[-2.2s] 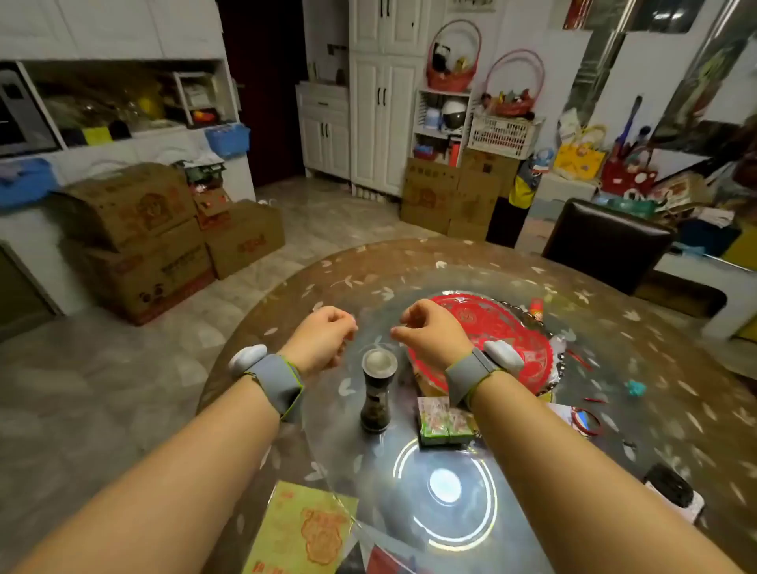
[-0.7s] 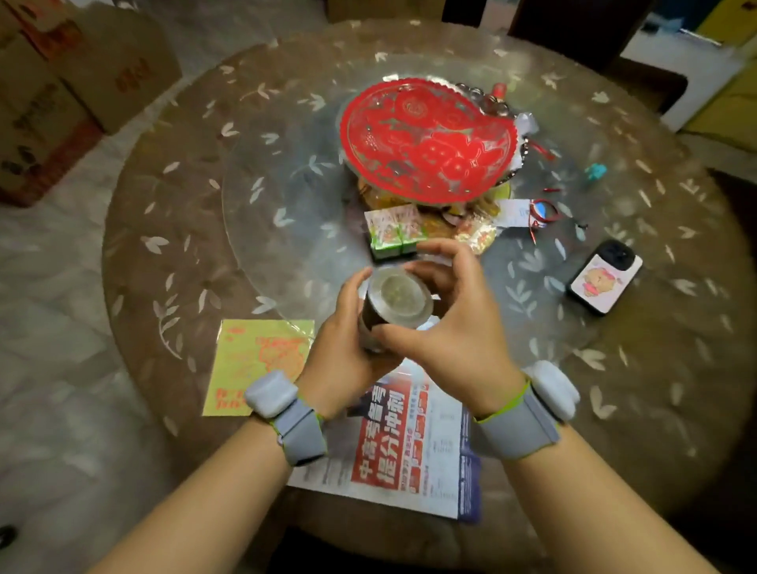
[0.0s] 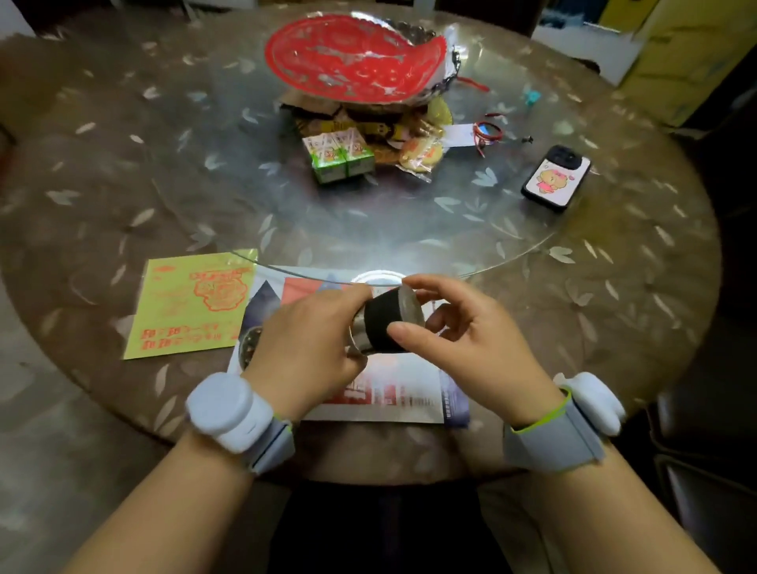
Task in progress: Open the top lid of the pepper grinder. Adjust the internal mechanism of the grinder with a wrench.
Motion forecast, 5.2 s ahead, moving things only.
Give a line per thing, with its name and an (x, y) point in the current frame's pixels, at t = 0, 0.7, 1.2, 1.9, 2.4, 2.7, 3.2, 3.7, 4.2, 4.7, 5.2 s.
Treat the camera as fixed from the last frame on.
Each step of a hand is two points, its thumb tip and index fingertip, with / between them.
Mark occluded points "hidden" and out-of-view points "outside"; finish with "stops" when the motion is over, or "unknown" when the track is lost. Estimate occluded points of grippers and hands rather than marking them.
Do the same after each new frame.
glass pepper grinder with black head: (337, 331) (338, 385) (325, 384) (324, 348) (316, 334) (315, 335) (315, 342) (315, 347) (312, 352) (314, 351) (305, 346)
clear round grinder lid: (410, 314) (418, 398) (407, 403) (432, 349) (445, 382) stops
small flat metal wrench: hidden (506, 345) (506, 345) (506, 345) (506, 345) (506, 345) (510, 342) (464, 377) (410, 388) (384, 371) (375, 369)
left hand: (360, 344)/(374, 305) (392, 413)/(368, 385) (400, 413)/(372, 363) (379, 374)/(352, 340) (366, 350)/(344, 332) (368, 348)/(343, 338) (373, 361)/(344, 338) (365, 364)/(350, 339) (360, 374)/(358, 327) (363, 381)/(349, 331) (354, 367)/(348, 319)
right hand: (391, 327)/(399, 282) (394, 408)/(407, 365) (381, 393)/(391, 358) (423, 345)/(430, 307) (431, 388)/(445, 349) (476, 352)/(482, 336) (498, 323)/(511, 342) (443, 324)/(440, 320) (402, 310)/(391, 315) (377, 299)/(365, 304) (372, 301)/(365, 307)

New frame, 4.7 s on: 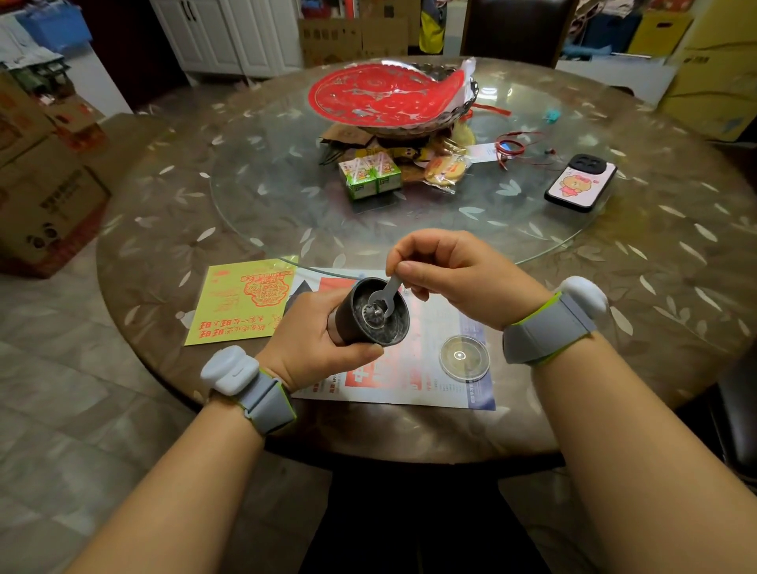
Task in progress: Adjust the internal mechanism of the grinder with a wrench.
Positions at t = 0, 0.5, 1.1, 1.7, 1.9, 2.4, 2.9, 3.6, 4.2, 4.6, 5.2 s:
glass pepper grinder with black head: (344, 323) (337, 319) (340, 318) (332, 311) (328, 311) (326, 312) (335, 317) (340, 320) (327, 311) stops
small flat metal wrench: (393, 286) (386, 288) (397, 294) (397, 297) (391, 301) (383, 302) (389, 291) (382, 283) (390, 281) (389, 296) (383, 312)
left hand: (385, 341)/(375, 308) (378, 329)/(375, 296) (381, 329)/(374, 299) (376, 311)/(364, 301) (372, 312)/(359, 305) (371, 306)/(357, 307) (380, 323)/(365, 305) (380, 328)/(376, 300) (371, 311)/(356, 311) (369, 306)/(358, 303) (371, 306)/(354, 310)
right hand: (397, 269)/(386, 272) (393, 273)/(387, 275) (403, 282)/(395, 283) (411, 295)/(410, 294) (405, 299)/(405, 298) (396, 297)/(399, 301) (394, 278)/(405, 269) (383, 263)/(383, 242) (400, 270)/(417, 264) (400, 292)/(429, 300) (390, 306)/(423, 323)

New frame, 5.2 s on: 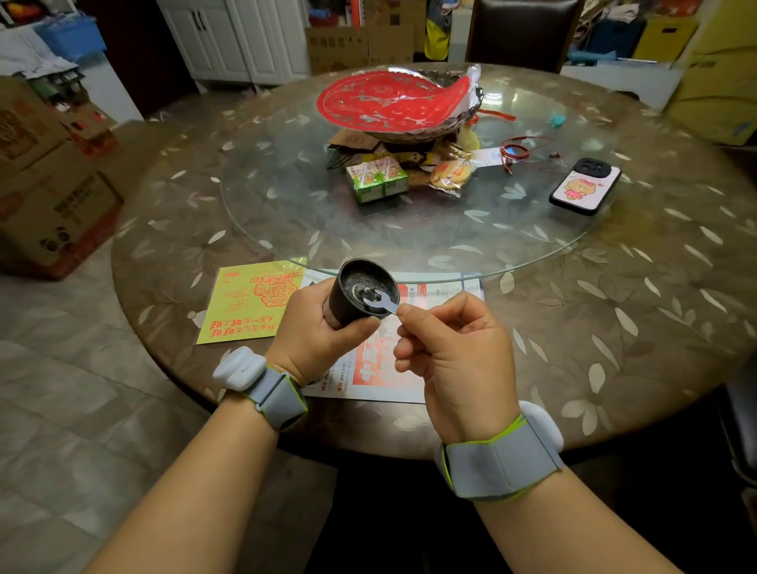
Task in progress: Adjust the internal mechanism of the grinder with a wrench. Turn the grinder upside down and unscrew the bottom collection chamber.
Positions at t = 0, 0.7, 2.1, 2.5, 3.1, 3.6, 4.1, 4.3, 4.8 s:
clear round grinder lid: (465, 357) (465, 357) (465, 357) (465, 357) (466, 356) (434, 283) (364, 273) (358, 276) (354, 276)
small flat metal wrench: (393, 308) (388, 297) (482, 299) (481, 301) (486, 305) stops
right hand: (399, 304)/(431, 320) (393, 295)/(425, 304) (489, 302)/(487, 302) (497, 309)/(489, 303) (443, 363)/(460, 323) (420, 282)/(432, 256) (356, 294)/(382, 253) (351, 302)/(379, 246) (345, 300)/(367, 238)

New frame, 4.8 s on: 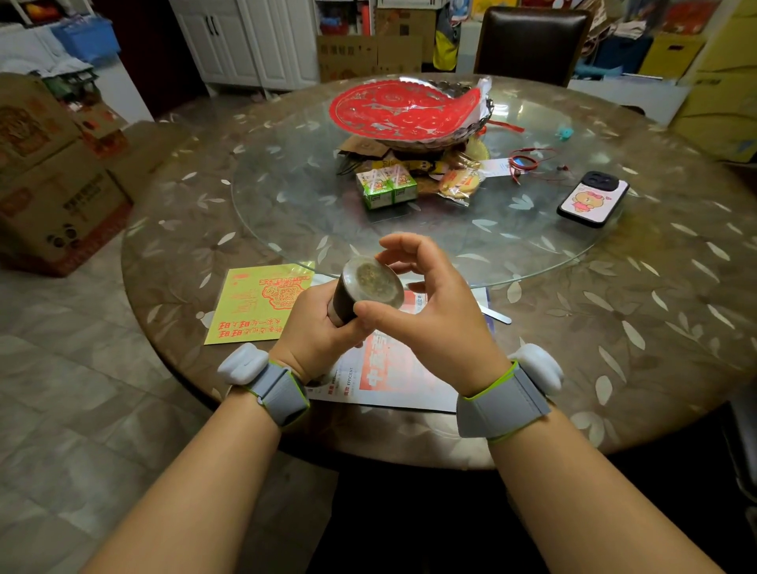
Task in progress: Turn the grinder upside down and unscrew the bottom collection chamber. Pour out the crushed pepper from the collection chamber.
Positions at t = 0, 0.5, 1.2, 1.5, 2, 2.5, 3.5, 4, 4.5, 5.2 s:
glass pepper grinder with black head: (341, 310) (340, 306) (354, 308) (385, 278) (402, 275) (430, 269) (423, 253) (425, 242) (439, 253) (430, 275)
clear round grinder lid: (374, 282) (369, 277) (364, 246) (343, 202) (354, 205) (370, 314) hidden hidden hidden (418, 373)
left hand: (385, 300)/(368, 307) (374, 300)/(370, 300) (375, 270)/(373, 294) (365, 211)/(399, 251) (375, 216)/(415, 238) (341, 281)/(311, 257) (443, 320)/(417, 271) (439, 322)/(429, 289) (446, 302)/(413, 262) (439, 366)/(458, 345)
right hand: (358, 305)/(381, 245) (351, 299)/(351, 252) (417, 266)/(410, 262) (428, 298)/(394, 316) (445, 298)/(419, 308) (453, 210)/(466, 190) (381, 248)/(407, 223) (393, 238)/(405, 222) (413, 239)/(437, 227) (397, 278)/(393, 250)

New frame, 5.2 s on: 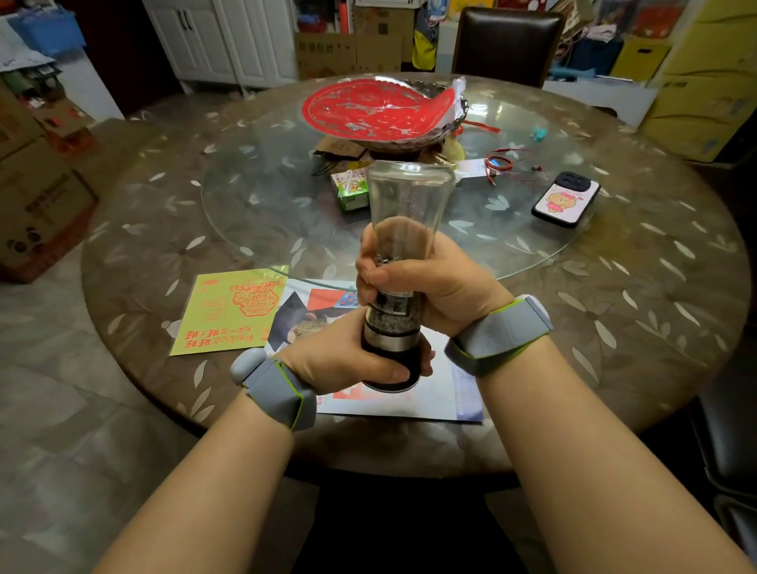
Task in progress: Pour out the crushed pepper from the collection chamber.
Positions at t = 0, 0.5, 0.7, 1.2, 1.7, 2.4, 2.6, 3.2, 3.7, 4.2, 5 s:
glass pepper grinder with black head: (399, 282) (399, 262) (406, 266) (415, 275) (401, 281) (406, 259) (417, 265) (313, 267) (274, 305) (308, 342) (312, 370)
clear round grinder lid: (390, 381) hidden hidden hidden (384, 381) (384, 352) (384, 345) (384, 325) (357, 305) (392, 333) (394, 368)
left hand: (410, 375)/(430, 353) (424, 326)/(399, 280) (410, 317)/(381, 278) (380, 297)/(359, 273) (409, 380)/(422, 354) (422, 325)/(389, 276) (398, 300)/(367, 265) (383, 288)/(382, 283) (337, 279)/(380, 288) (386, 398)/(387, 392) (375, 387)/(360, 352)
right hand: (363, 286)/(360, 256) (369, 250)/(388, 236) (382, 251)/(403, 240) (389, 255)/(421, 251) (373, 287)/(366, 252) (373, 252)/(396, 234) (393, 248)/(424, 244) (363, 269)/(363, 258) (329, 322)/(343, 288) (377, 337)/(375, 307) (409, 313)/(411, 302)

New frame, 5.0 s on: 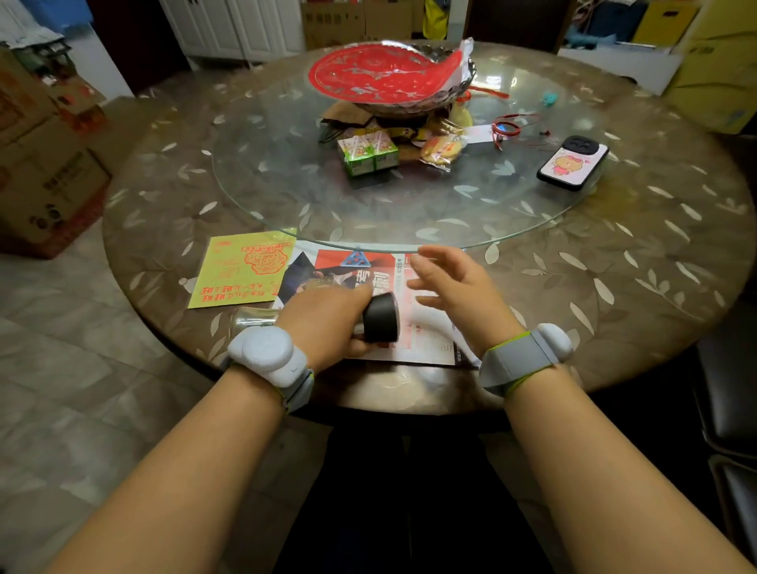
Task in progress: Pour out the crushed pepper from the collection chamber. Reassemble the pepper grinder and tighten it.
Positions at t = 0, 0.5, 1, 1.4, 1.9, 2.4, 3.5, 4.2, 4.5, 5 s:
glass pepper grinder with black head: (319, 317) (333, 306) (322, 288) (314, 284) (313, 282) (314, 288) (336, 252) (333, 253) (340, 248) (329, 276)
clear round grinder lid: (396, 317) (393, 290) (374, 271) (367, 264) (380, 259) (404, 262) (433, 262) (430, 266) (418, 268) (397, 308)
left hand: (378, 334)/(364, 301) (396, 320)/(373, 293) (370, 291)/(362, 273) (365, 277)/(351, 271) (376, 289)/(357, 256) (384, 304)/(361, 262) (402, 288)/(383, 259) (401, 279)/(373, 252) (402, 256)/(364, 239) (397, 290)/(363, 264)
right hand: (410, 261)/(412, 253) (383, 297)/(383, 270) (359, 287)/(362, 245) (350, 275)/(353, 235) (381, 260)/(364, 229) (418, 252)/(386, 239) (426, 274)/(429, 236) (419, 282)/(425, 243) (405, 284)/(410, 244) (379, 315)/(391, 282)

